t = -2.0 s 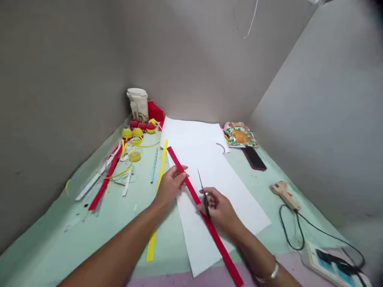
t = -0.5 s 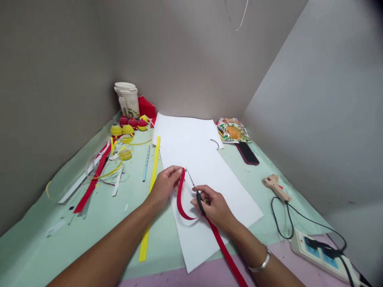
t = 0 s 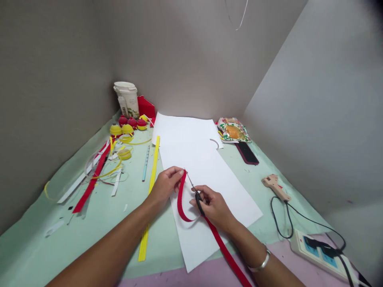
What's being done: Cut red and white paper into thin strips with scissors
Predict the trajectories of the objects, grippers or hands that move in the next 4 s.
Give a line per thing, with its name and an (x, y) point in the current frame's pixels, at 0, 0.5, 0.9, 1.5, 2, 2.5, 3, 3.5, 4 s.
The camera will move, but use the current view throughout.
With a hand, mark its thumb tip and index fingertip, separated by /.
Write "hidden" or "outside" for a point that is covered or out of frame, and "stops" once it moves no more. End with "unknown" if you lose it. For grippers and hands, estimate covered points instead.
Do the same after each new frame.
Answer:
long red paper strip: (205, 219) (204, 219) (204, 220) (206, 221) (204, 215) (203, 213) (193, 196) (186, 185) (195, 189)
black-handled scissors: (196, 193) (197, 193) (197, 193) (200, 190) (199, 191) (199, 191) (200, 190) (205, 187) (204, 187)
left hand: (185, 171)/(186, 176) (186, 172)/(185, 177) (186, 172)/(185, 178) (185, 170)/(184, 176) (174, 162)/(173, 168) (178, 165)/(180, 169) (165, 158)/(166, 160) (155, 156)/(155, 161) (181, 165)/(181, 167)
right hand: (192, 201)/(192, 193) (192, 201)/(192, 193) (192, 202)/(192, 193) (197, 195)/(195, 189) (192, 203)/(194, 191) (192, 202)/(194, 190) (194, 203)/(194, 189) (201, 201)/(198, 187) (198, 198)/(198, 185)

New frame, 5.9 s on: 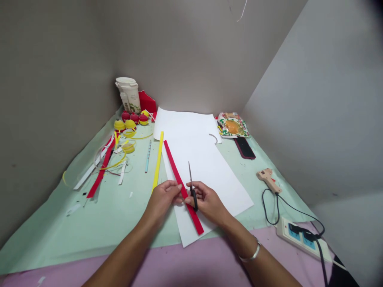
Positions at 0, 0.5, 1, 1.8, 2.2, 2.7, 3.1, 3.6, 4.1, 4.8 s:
long red paper strip: (180, 183) (177, 187) (177, 187) (181, 192) (181, 191) (182, 192) (182, 194) (183, 194) (179, 190) (179, 191)
black-handled scissors: (192, 188) (199, 194) (190, 205) (189, 204) (189, 203) (190, 203) (190, 203) (191, 203) (190, 207) (189, 206)
right hand: (186, 200)/(186, 187) (194, 200)/(193, 192) (193, 216)/(186, 204) (194, 217)/(185, 205) (195, 217)/(186, 207) (195, 215)/(187, 206) (195, 218)/(187, 204) (195, 217)/(187, 205) (194, 220)/(185, 207) (196, 220)/(185, 209)

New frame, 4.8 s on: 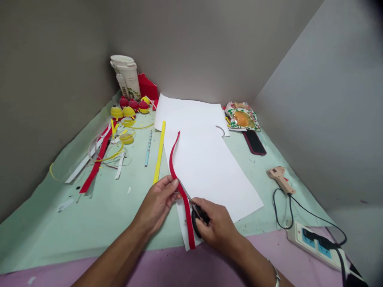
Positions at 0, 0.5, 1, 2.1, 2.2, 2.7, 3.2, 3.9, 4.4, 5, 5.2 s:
long red paper strip: (181, 190) (176, 184) (178, 181) (178, 174) (178, 175) (173, 174) stops
black-handled scissors: (193, 206) (200, 200) (199, 201) (201, 198) (202, 197) (198, 207) (195, 210) stops
left hand: (182, 182)/(182, 180) (178, 179)/(177, 180) (181, 182)/(181, 179) (192, 191)/(193, 197) (190, 190)/(189, 196) (186, 186)/(187, 192) (186, 187)/(188, 189) (185, 186)/(187, 186) (185, 187)/(186, 187) (187, 188)/(188, 189) (187, 188)/(187, 190)
right hand: (200, 221)/(188, 208) (192, 211)/(193, 197) (190, 212)/(193, 200) (193, 208)/(195, 196) (196, 204)/(195, 196) (194, 219)/(192, 210) (190, 223)/(189, 212) (190, 220)/(189, 215) (189, 220)/(189, 217) (188, 220)/(189, 217) (188, 219)/(188, 214)

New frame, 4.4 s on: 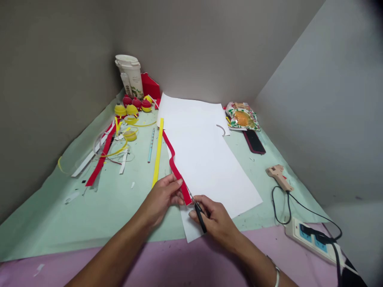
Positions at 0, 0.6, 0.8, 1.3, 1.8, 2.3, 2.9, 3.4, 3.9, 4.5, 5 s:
black-handled scissors: (194, 204) (195, 204) (194, 203) (195, 204) (201, 197) (202, 196) (205, 193) (204, 193) (205, 192) (204, 198) (212, 198)
left hand: (187, 181)/(188, 182) (189, 183)/(189, 184) (189, 183)/(188, 185) (189, 183)/(189, 185) (189, 182)/(188, 187) (190, 187)/(193, 184) (189, 185)/(190, 187) (189, 184)/(189, 185) (190, 186)/(189, 188) (180, 182)/(177, 174) (187, 196)/(190, 179)
right hand: (190, 213)/(190, 210) (190, 213)/(190, 210) (189, 212)/(189, 207) (190, 214)/(190, 210) (195, 201)/(194, 198) (193, 206)/(196, 194) (195, 202)/(199, 191) (195, 204)/(198, 190) (195, 202)/(198, 190) (194, 207)/(198, 196) (204, 209)/(204, 195)

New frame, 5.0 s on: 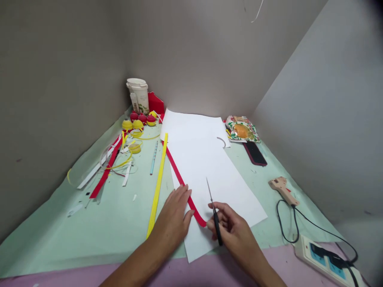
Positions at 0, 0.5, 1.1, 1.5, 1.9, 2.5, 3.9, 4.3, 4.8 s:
long red paper strip: (181, 182) (188, 190) (189, 192) (189, 192) (191, 193) (192, 181) (196, 192) (187, 202) (186, 205)
black-handled scissors: (214, 211) (204, 215) (207, 211) (214, 205) (221, 198) (221, 196) (213, 216) (201, 229) (219, 225)
left hand: (190, 209)/(192, 192) (192, 214)/(199, 200) (188, 208)/(194, 195) (185, 202)/(190, 191) (176, 192)/(181, 183) (197, 218)/(202, 215) (181, 150)/(180, 144) (176, 166)/(175, 164) (177, 169)/(176, 170)
right hand: (206, 223)/(207, 208) (204, 229)/(198, 213) (204, 224)/(202, 210) (209, 214)/(208, 202) (217, 206)/(217, 195) (216, 203)/(216, 194) (220, 218)/(202, 222) (197, 245)/(193, 238) (221, 245)/(211, 232)

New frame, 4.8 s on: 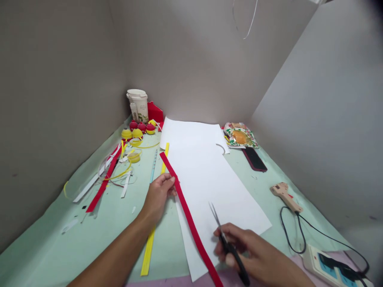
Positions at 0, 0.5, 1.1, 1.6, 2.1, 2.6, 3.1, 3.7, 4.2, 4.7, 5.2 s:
long red paper strip: (189, 216) (198, 213) (197, 211) (198, 215) (196, 214) stops
black-handled scissors: (223, 238) (209, 195) (207, 194) (201, 204) stops
left hand: (178, 178)/(178, 180) (181, 181)/(180, 178) (187, 186)/(187, 181) (186, 184)/(186, 178) (188, 186)/(187, 180) (189, 187)/(189, 181) (189, 188)/(187, 183) (189, 188)/(187, 184) (189, 188)/(187, 184) (191, 192)/(189, 189) (191, 192)/(190, 190)
right hand: (227, 261)/(216, 246) (205, 205)/(204, 193) (202, 204)/(202, 193) (203, 216)/(197, 203) (206, 218)/(196, 203) (207, 219)/(197, 204) (207, 219)/(197, 206) stops

